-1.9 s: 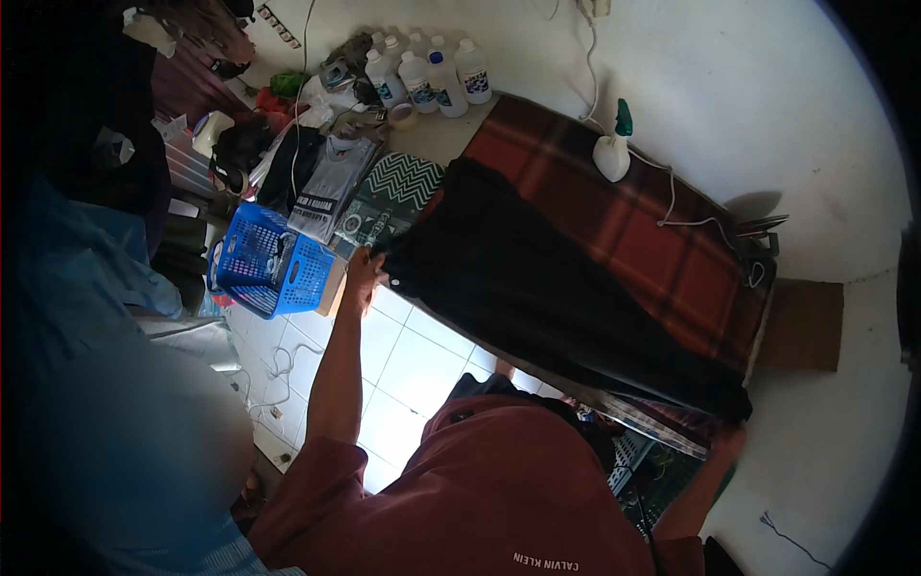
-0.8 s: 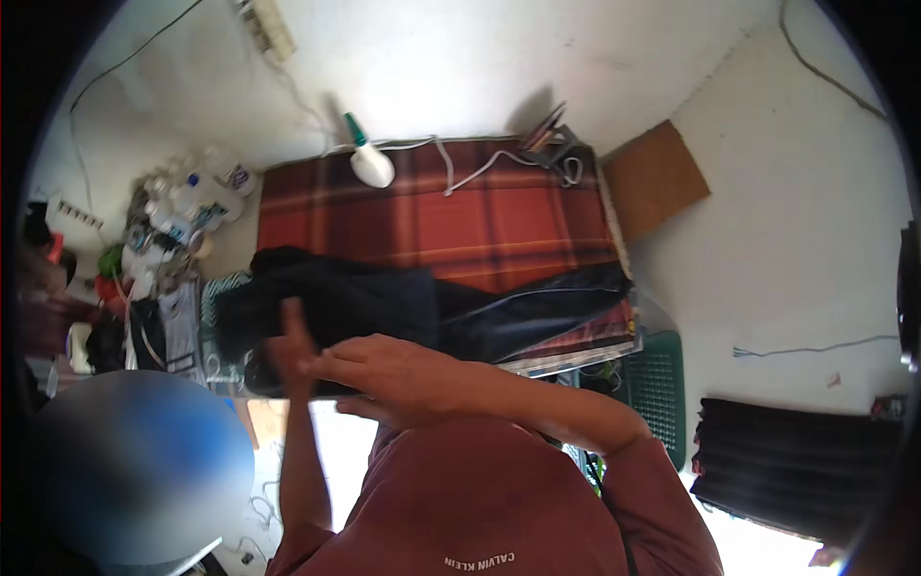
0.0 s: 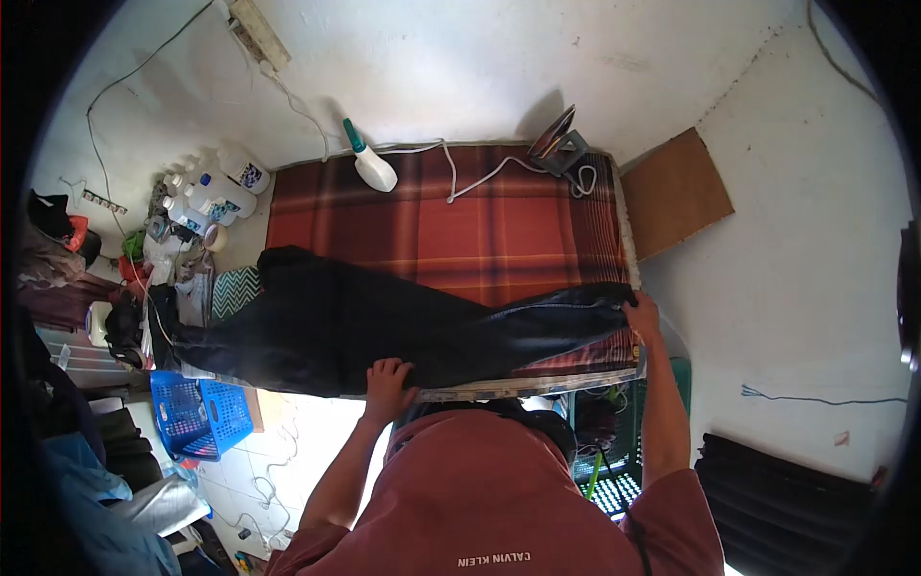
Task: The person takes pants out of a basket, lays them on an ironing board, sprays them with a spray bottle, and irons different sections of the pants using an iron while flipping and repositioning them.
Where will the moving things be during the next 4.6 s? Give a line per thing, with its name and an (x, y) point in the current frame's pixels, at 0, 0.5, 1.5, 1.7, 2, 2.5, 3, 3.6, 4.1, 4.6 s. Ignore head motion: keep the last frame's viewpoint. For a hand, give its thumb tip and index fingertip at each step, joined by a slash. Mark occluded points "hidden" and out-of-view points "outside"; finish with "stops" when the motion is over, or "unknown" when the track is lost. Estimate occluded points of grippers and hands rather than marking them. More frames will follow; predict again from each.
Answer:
black pants: (381, 324) (414, 316) (426, 325) (427, 321) (426, 306) (435, 321) (418, 323) (395, 329) (391, 319) (387, 312)
left hand: (412, 387)/(408, 368) (379, 369)/(373, 367) (392, 272)/(391, 267) (394, 265)/(394, 260) (444, 341)/(442, 328) (452, 373)/(451, 368) (451, 372)/(451, 361) (336, 279)/(332, 258) (310, 280)/(303, 245) (293, 266)/(289, 245)
right hand: (624, 297)/(628, 288) (700, 243)/(684, 247) (667, 319)/(663, 327) (650, 290)/(647, 302) (636, 302)/(639, 317) (641, 316)/(645, 324) (646, 316)/(649, 322) (628, 297)/(632, 290) (638, 288)/(639, 288) (637, 296)/(653, 285)

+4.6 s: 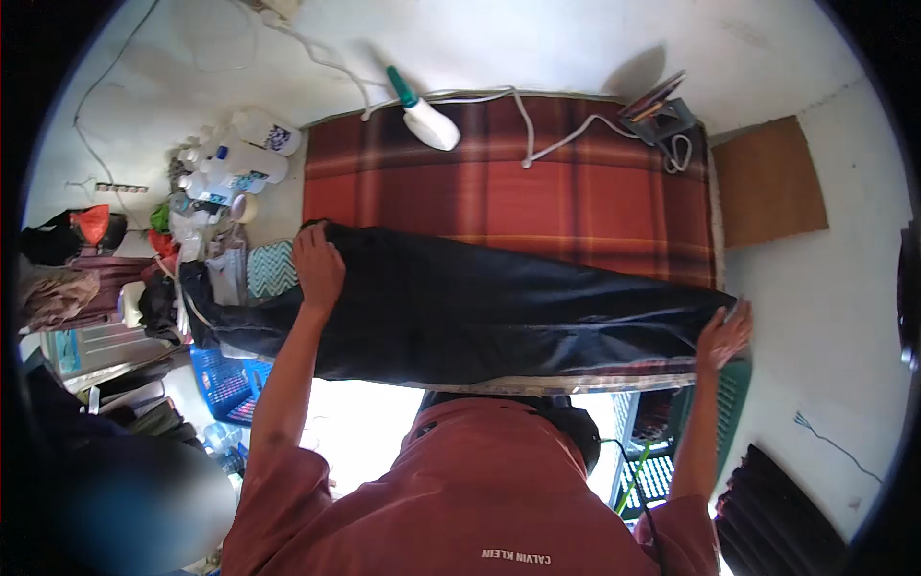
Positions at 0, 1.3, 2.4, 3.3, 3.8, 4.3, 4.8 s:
black pants: (453, 310) (516, 310) (511, 306) (467, 316) (428, 310) (432, 278) (467, 284)
left hand: (336, 247)/(328, 223) (550, 377)/(563, 353) (616, 271)/(617, 263) (438, 339)/(422, 322) (327, 227)/(324, 211) (325, 208)/(329, 190) (331, 344)/(321, 359)
right hand: (723, 303)/(741, 294) (723, 304)/(728, 307) (722, 315)/(721, 327) (722, 308)/(725, 314) (717, 290)/(715, 277) (725, 263)/(724, 256) (715, 317)/(721, 321)

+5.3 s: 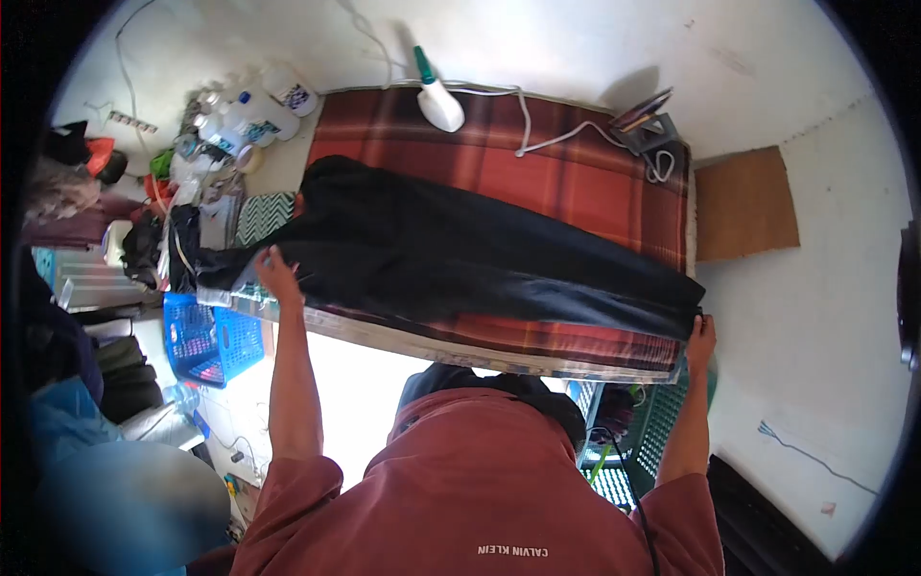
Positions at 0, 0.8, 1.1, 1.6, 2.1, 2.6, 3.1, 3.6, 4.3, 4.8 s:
black pants: (439, 252) (433, 263) (447, 265) (486, 277) (506, 277) (504, 272) (510, 275) (425, 262) (425, 262) (415, 253)
gray clothes iron: (643, 125) (643, 125) (643, 125) (643, 125) (643, 125) (643, 125) (643, 125) (643, 125) (463, 272) (440, 286)
left hand: (273, 245)/(271, 249) (296, 277)/(295, 271) (313, 304)/(292, 297) (591, 337)/(608, 304) (612, 338)/(630, 296) (626, 342)/(646, 291) (645, 322)/(656, 277) (583, 365)/(592, 326) (382, 324)/(360, 302) (330, 261)/(331, 253)
right hand: (698, 310)/(698, 316) (695, 323)/(694, 328) (701, 309)/(700, 317) (698, 298)/(704, 303) (700, 286)/(704, 292) (689, 291)/(700, 285) (660, 318)/(686, 307) (661, 156)/(676, 152) (450, 274)/(464, 260) (419, 296)/(428, 279)

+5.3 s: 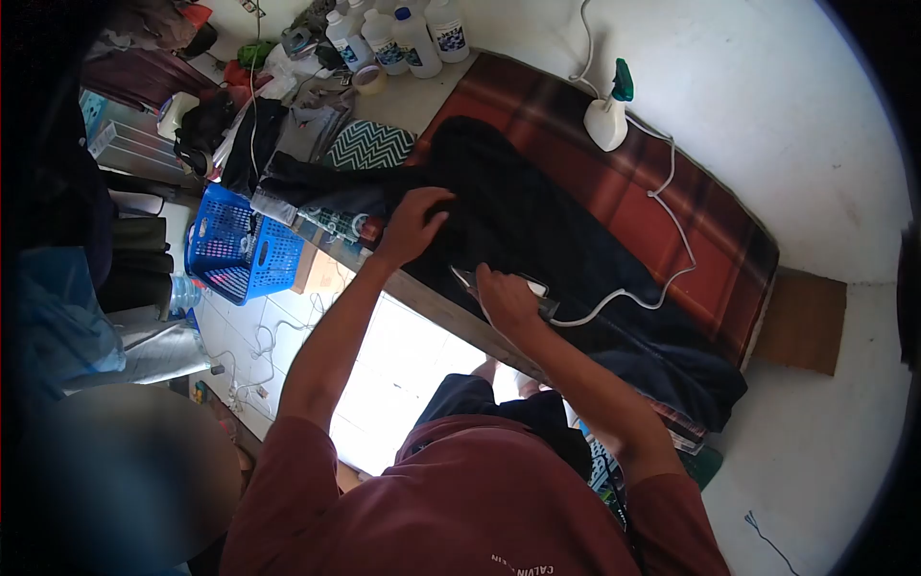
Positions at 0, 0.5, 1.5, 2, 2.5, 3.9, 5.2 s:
black pants: (489, 238) (482, 242) (502, 253) (493, 268) (487, 272) (491, 285) (484, 270)
gray clothes iron: (502, 292) (454, 279) (600, 316) (583, 233) (581, 231) (590, 257) (557, 192)
left hand: (441, 211)/(441, 195) (377, 239)/(369, 225) (389, 220)/(376, 206) (530, 186)/(535, 179) (506, 183)/(489, 177) (560, 179)/(557, 172) (479, 128)/(476, 114)
right hand: (472, 287)/(486, 280) (424, 269)/(432, 265) (589, 312)/(603, 300) (568, 225)/(584, 222) (564, 224)/(583, 221) (575, 253)/(594, 249) (535, 181)/(553, 179)

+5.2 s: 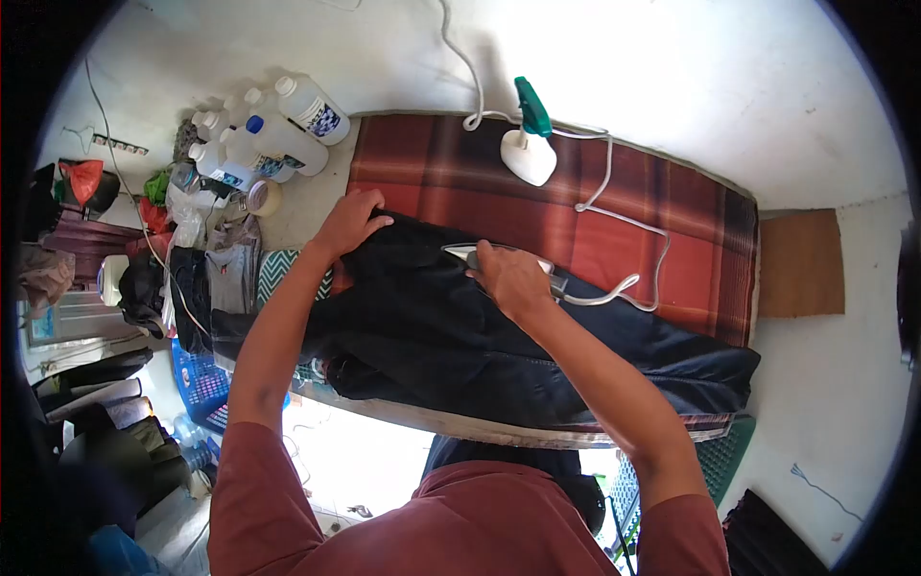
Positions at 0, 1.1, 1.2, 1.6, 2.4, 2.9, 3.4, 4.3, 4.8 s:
black pants: (460, 328) (480, 301) stops
gray clothes iron: (499, 268) (574, 326) (579, 294) (581, 333) (654, 388) (679, 389) (653, 389) (680, 324) (702, 281)
left hand: (388, 222)/(379, 205) (526, 413)/(514, 387) (524, 413)/(503, 386) (518, 415)/(476, 403) (569, 396)/(550, 376) (598, 382)/(581, 354) (550, 365)/(548, 335) (537, 359)/(541, 329) (576, 366)/(576, 339)
right hand: (470, 268)/(489, 256) (554, 339)/(568, 320) (565, 301)/(580, 284) (573, 336)/(581, 315) (645, 408)/(657, 387) (675, 405)/(686, 386) (645, 410)/(653, 390) (673, 332)/(680, 316) (772, 343)/(777, 339)

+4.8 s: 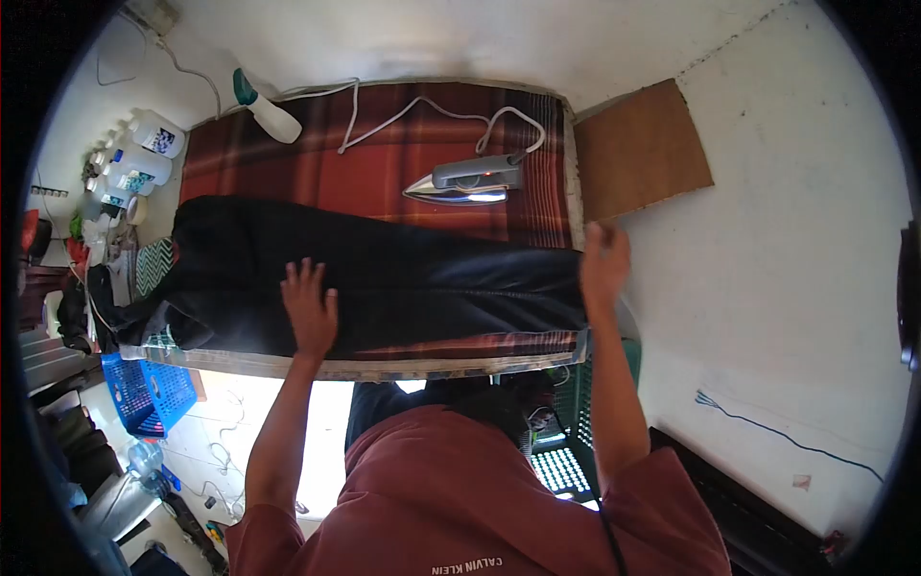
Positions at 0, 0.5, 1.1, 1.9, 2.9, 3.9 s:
black pants: (360, 281) (369, 286) (366, 288) (358, 284) (324, 282) (324, 282)
gray clothes iron: (466, 180) (466, 180) (466, 180) (466, 180) (403, 308) (549, 310)
left hand: (329, 288)/(322, 262) (486, 328)/(489, 285) (474, 339)/(488, 314) (510, 329)/(514, 284) (306, 312)/(288, 284) (423, 267)/(417, 224)
right hand: (581, 227)/(596, 224) (594, 272)/(600, 279) (598, 265)/(605, 269) (589, 262)/(602, 257) (379, 326)/(388, 303) (528, 321)/(547, 304)

